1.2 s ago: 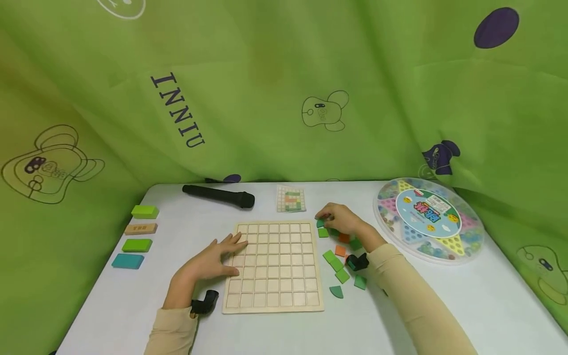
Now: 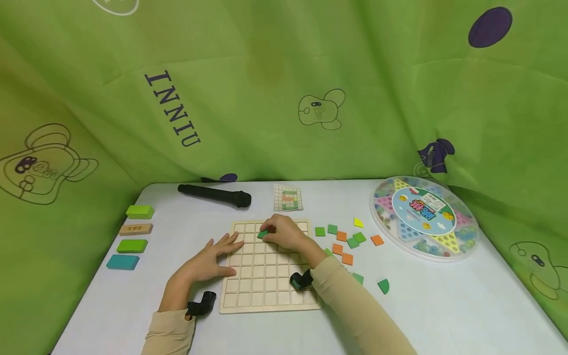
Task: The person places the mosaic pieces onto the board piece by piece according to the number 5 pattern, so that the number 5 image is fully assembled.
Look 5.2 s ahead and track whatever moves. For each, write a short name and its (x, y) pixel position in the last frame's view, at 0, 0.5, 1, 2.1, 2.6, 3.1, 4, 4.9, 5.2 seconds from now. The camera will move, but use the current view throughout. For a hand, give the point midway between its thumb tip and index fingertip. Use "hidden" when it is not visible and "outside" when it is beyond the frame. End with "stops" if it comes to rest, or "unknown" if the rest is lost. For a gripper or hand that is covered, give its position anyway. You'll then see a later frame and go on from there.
orange square tile: (342, 236) (342, 236) (342, 236) (341, 236) (334, 230) (278, 237) (259, 248) stops
right hand: (260, 236) (257, 239) (261, 236) (344, 237) (334, 232) (279, 236) (258, 250) (309, 242) (333, 245)

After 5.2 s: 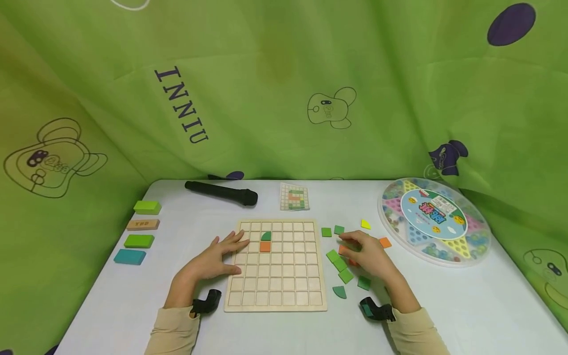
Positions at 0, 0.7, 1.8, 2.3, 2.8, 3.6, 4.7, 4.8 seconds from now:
orange square tile: (343, 249) (342, 249) (266, 252) (263, 257) stops
orange square tile: (352, 262) (352, 262) (352, 262) (352, 262) (352, 262) (352, 262) (328, 252) (318, 250)
right hand: (340, 246) (341, 250) (264, 253) (261, 260) (263, 258) (342, 254) (327, 255) (318, 252)

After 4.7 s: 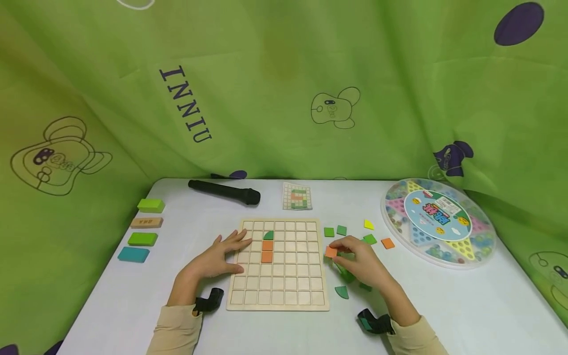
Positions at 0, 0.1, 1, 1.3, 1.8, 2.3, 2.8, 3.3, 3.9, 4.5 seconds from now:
orange square tile: (331, 252) (321, 250) (278, 257) stops
orange square tile: (388, 243) (388, 243) (388, 243) (388, 243) (388, 243) (388, 243) (386, 246) (383, 246) (326, 249) (290, 256)
right hand: (330, 255) (320, 252) (276, 259) (276, 261) (314, 243) (380, 242) (388, 246) (385, 249) (328, 252) (290, 259)

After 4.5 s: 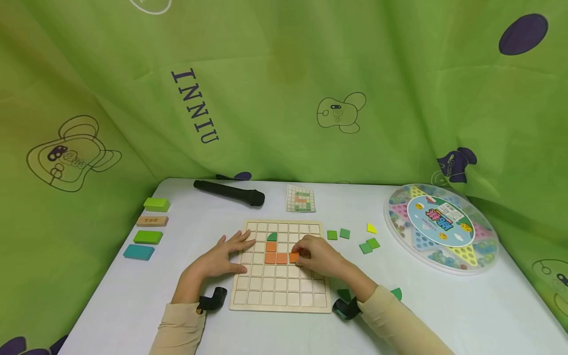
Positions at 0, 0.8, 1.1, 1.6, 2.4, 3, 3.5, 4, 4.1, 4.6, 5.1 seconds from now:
light green square tile: (332, 235) (332, 235) (332, 235) (313, 226) (283, 237) stops
green square tile: (344, 234) (344, 234) (344, 234) (344, 234) (344, 234) (345, 234) (345, 234) (340, 230) (335, 230) (300, 235) (294, 238)
right hand: (293, 260) (326, 235) (332, 236) (312, 227) (280, 238) (313, 229) (347, 232) (341, 231) (336, 231) (300, 235) (292, 238)

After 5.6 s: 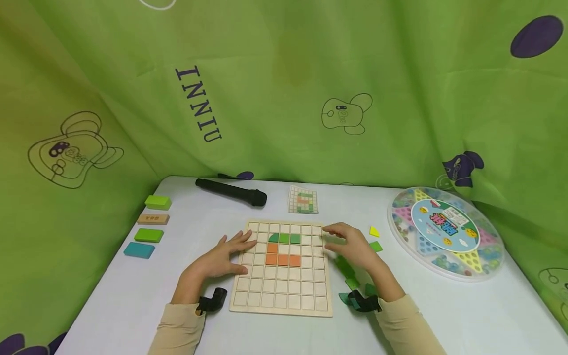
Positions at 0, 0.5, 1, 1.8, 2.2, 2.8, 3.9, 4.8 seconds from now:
green square tile: (368, 251) (368, 251) (367, 249) (323, 240) (307, 238) stops
yellow quarter-circle tile: (374, 232) (374, 232) (374, 232) (374, 232) (374, 232) (374, 232) (373, 230) (339, 245)
right hand: (325, 238) (367, 249) (366, 251) (321, 239) (304, 239) (305, 238) (373, 229) (339, 245)

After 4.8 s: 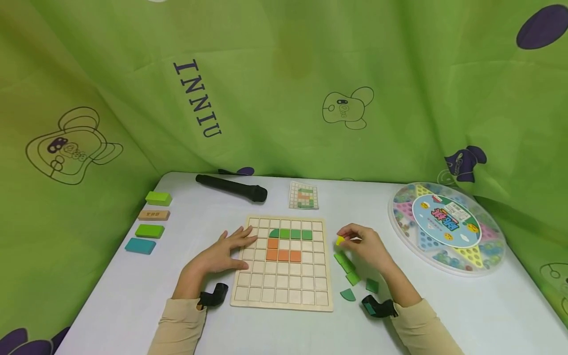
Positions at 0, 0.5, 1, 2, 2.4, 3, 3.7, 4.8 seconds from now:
yellow quarter-circle tile: (340, 241) (305, 256) stops
light green square tile: (340, 257) (340, 257) (340, 257) (340, 257) (339, 256) (315, 265) (307, 268) (308, 268)
right hand: (339, 241) (304, 258) (303, 258) (336, 256) (340, 258) (315, 267) (307, 271) (352, 265)

